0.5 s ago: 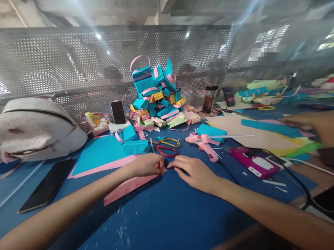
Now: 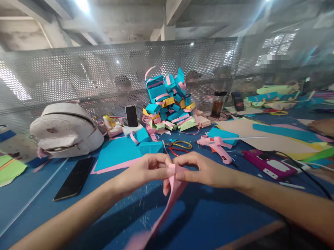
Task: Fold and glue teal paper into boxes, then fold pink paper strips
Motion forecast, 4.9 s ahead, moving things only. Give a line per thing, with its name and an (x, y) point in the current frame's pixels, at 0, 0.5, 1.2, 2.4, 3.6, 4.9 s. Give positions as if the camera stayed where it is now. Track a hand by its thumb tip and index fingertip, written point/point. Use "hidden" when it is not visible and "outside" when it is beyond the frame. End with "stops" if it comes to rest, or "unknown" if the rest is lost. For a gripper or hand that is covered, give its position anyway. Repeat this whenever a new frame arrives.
pink paper strip: (168, 205) (159, 208) (154, 200) (154, 198) (152, 191) (151, 186)
left hand: (178, 170)/(171, 177) (148, 174)/(142, 188) (143, 176)/(140, 188) (146, 179)/(142, 188) (146, 181)/(148, 188) (144, 180)/(146, 185)
right hand: (172, 175)/(172, 182) (146, 178)/(157, 182) (144, 180)/(150, 186) (146, 180)/(153, 184) (148, 183)/(155, 183) (147, 174)/(156, 174)

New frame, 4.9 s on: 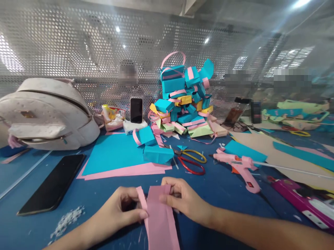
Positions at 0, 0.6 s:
left hand: (151, 212)/(151, 215) (151, 218)/(148, 221)
right hand: (156, 202)/(166, 198) (157, 213)/(150, 207)

